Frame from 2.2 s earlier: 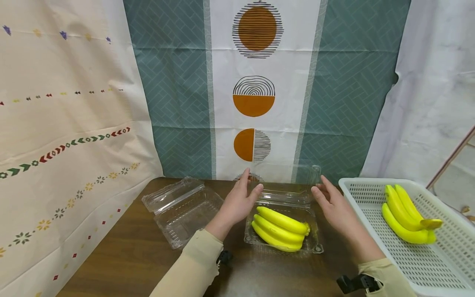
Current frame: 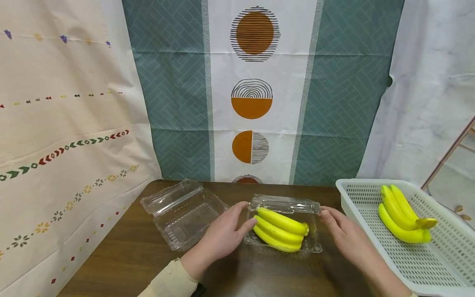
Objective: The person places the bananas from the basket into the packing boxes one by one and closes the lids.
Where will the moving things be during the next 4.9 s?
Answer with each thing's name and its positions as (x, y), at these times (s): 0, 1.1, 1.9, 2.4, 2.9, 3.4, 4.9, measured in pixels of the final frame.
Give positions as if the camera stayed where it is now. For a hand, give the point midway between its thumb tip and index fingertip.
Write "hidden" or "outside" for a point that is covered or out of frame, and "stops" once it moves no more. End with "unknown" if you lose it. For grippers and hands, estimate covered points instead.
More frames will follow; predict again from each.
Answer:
clear plastic clamshell box: (283, 224) (283, 214) (282, 208) stops
bunch of yellow bananas: (280, 229) (281, 219) (280, 211) (279, 209) stops
right hand: (319, 210) (313, 207) (310, 204) (309, 207) (308, 210) stops

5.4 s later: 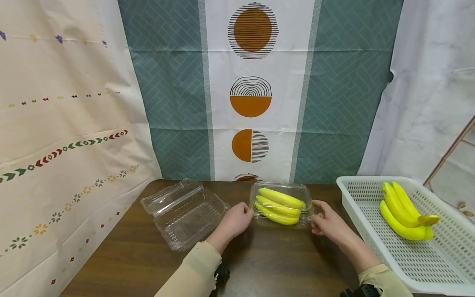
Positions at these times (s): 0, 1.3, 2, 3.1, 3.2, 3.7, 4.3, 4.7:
left hand: (248, 213) (248, 215) (248, 215) (248, 216) (248, 216) (247, 213) (249, 205) (254, 206)
right hand: (310, 209) (312, 221) (313, 223) (314, 225) (314, 225) (313, 223) (317, 211) (310, 210)

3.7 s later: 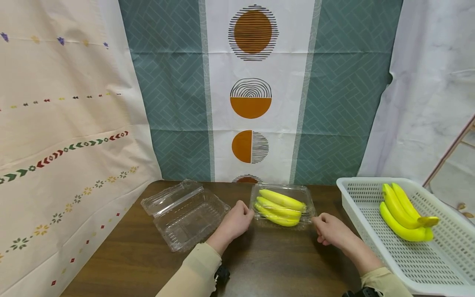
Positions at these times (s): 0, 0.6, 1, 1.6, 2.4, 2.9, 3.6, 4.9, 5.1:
clear plastic clamshell box: (282, 206) (281, 206) (281, 206) (282, 206) (282, 206) (284, 204) (288, 200) (296, 192) (297, 192)
bunch of yellow bananas: (280, 208) (280, 208) (280, 208) (280, 207) (280, 207) (284, 205) (288, 202) (296, 194) (296, 193)
left hand: (248, 214) (249, 206) (255, 207) (262, 213) (264, 215) (267, 212) unknown
right hand: (314, 224) (317, 212) (310, 211) (301, 217) (297, 219) (299, 216) (304, 211) (312, 201) (313, 200)

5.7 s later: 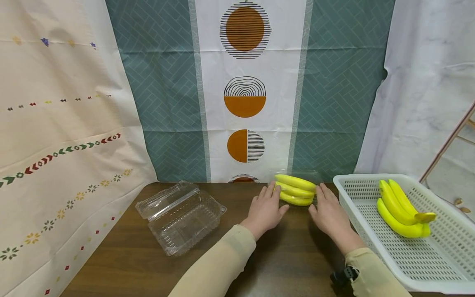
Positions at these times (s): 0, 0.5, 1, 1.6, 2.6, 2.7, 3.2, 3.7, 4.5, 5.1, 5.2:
left hand: (282, 196) (283, 194) (283, 193) (283, 193) (279, 198) (277, 199) (269, 205) (250, 207) (216, 213) unknown

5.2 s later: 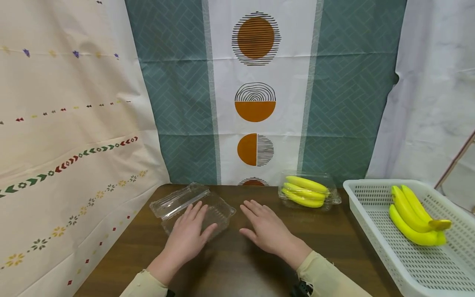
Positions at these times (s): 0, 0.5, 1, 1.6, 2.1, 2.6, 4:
clear plastic clamshell box: (191, 215) (191, 215) (191, 215) (193, 215) (195, 216) (196, 216) (210, 215)
left hand: (208, 216) (200, 218) (195, 220) (192, 223) unknown
right hand: (239, 219) (231, 223) (226, 224) (221, 227) unknown

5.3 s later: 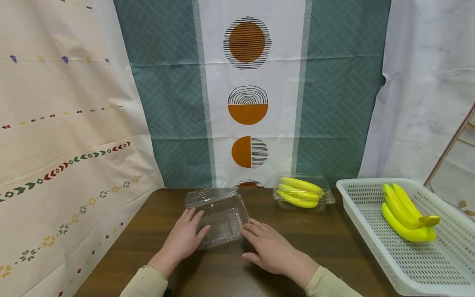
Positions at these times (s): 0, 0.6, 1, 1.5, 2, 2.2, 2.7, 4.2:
clear plastic clamshell box: (219, 217) (226, 218) (238, 217) (244, 217) stops
left hand: (203, 221) (212, 222) (224, 221) (230, 221) (233, 220) (233, 220) (226, 219) (220, 224)

